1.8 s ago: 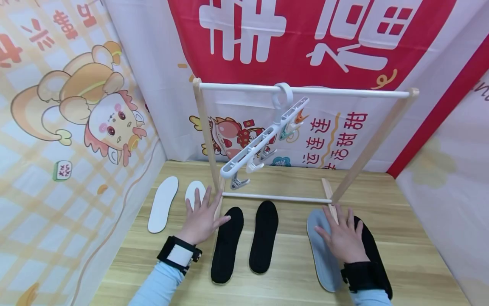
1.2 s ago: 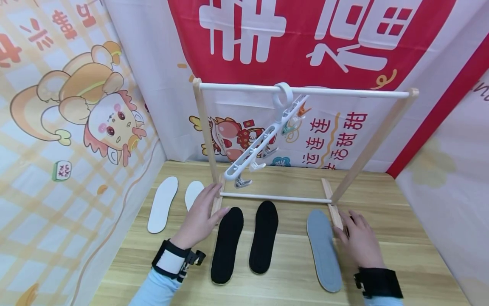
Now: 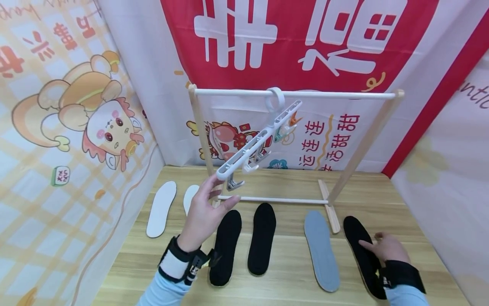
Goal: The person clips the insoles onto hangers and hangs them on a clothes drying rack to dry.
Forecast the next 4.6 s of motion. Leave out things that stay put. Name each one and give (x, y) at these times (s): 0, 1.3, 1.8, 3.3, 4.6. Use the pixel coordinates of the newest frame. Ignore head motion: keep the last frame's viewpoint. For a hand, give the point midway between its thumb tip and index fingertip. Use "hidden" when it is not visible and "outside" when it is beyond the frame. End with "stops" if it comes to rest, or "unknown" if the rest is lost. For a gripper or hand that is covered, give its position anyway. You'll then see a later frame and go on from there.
black insole: (365, 256) (345, 242) (316, 229) (272, 215) (232, 209)
left hand: (230, 184) (234, 176) (234, 174) (213, 153) (209, 153)
right hand: (364, 239) (345, 207) (329, 202) (282, 201) (239, 199)

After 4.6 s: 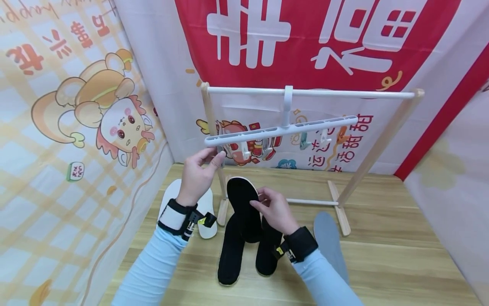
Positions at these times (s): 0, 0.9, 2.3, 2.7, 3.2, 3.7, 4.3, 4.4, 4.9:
black insole: (245, 209) (240, 201) (237, 194) (236, 193) (236, 193) (235, 192) (236, 190) stops
right hand: (249, 198) (243, 191) (241, 184) (241, 184) (240, 184) stops

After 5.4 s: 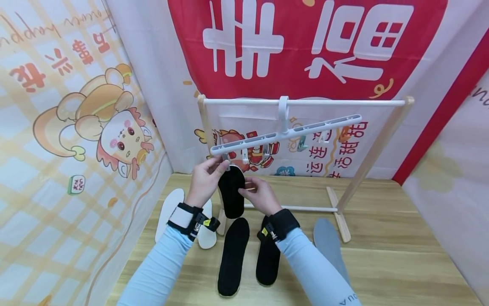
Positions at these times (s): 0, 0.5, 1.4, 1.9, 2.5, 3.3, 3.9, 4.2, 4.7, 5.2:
left hand: (224, 158) (223, 158) (219, 158) (209, 163) (198, 179) (208, 206) (228, 229) (240, 239) (252, 251) (260, 261)
right hand: (237, 184) (238, 182) (252, 182) (266, 184) (284, 194) (309, 214) (323, 229) (327, 235) (330, 242) (328, 241)

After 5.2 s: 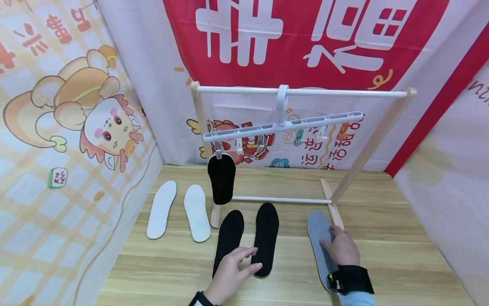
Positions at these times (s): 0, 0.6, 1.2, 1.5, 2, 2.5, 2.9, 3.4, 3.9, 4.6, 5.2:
gray insole: (322, 252) (319, 247) (318, 241) (315, 238) (315, 236) (322, 240) (330, 246) (335, 250) (348, 260) (334, 253) (301, 233)
left hand: (256, 255) (253, 254) (245, 247) (241, 240) (232, 223) (229, 197) (235, 174) (236, 154) (239, 141) (243, 148) (244, 149)
right hand: (323, 234) (322, 229) (317, 225) (312, 221) (309, 216) (306, 214) (303, 212) (298, 212) (296, 212) (287, 210) (271, 203)

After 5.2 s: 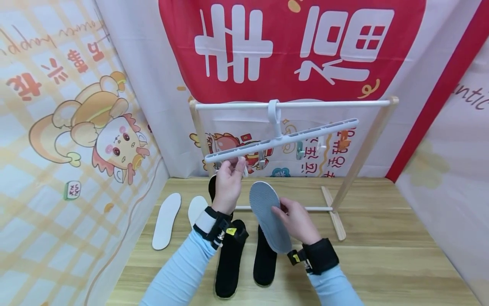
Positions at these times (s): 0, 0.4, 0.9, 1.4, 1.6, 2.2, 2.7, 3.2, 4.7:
gray insole: (270, 217) (264, 213) (261, 212) (259, 211) (259, 209) (257, 207) (253, 202) (253, 203) (247, 193)
left hand: (240, 157) (240, 157) (239, 157) (240, 158) (241, 158) (240, 158) (240, 160) (237, 177) (212, 228)
right hand: (268, 208) (262, 204) (260, 203) (258, 201) (257, 200) (254, 196) (252, 196) (255, 196) (268, 209)

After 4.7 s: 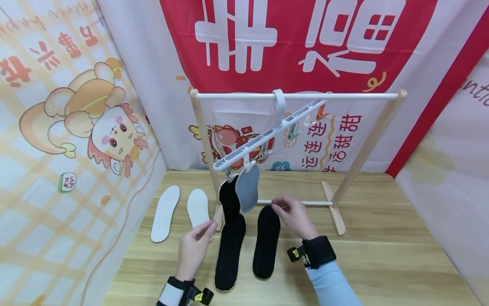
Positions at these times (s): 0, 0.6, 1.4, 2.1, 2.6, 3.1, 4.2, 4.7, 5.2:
white multi-clip hanger: (278, 128) (278, 128) (278, 128) (278, 128) (278, 128) (278, 128) (278, 128) (282, 131) (288, 134)
black insole: (266, 241) (266, 241) (262, 236) (262, 236) (268, 237) (285, 228) (299, 222) (303, 220) (305, 213)
left hand: (212, 222) (200, 236) (200, 234) (212, 229) (236, 225) (266, 202) (263, 157) (264, 143) (266, 143)
right hand: (269, 204) (277, 229) (269, 217) (267, 216) (280, 215) (290, 208) (295, 205) (295, 203) (294, 198)

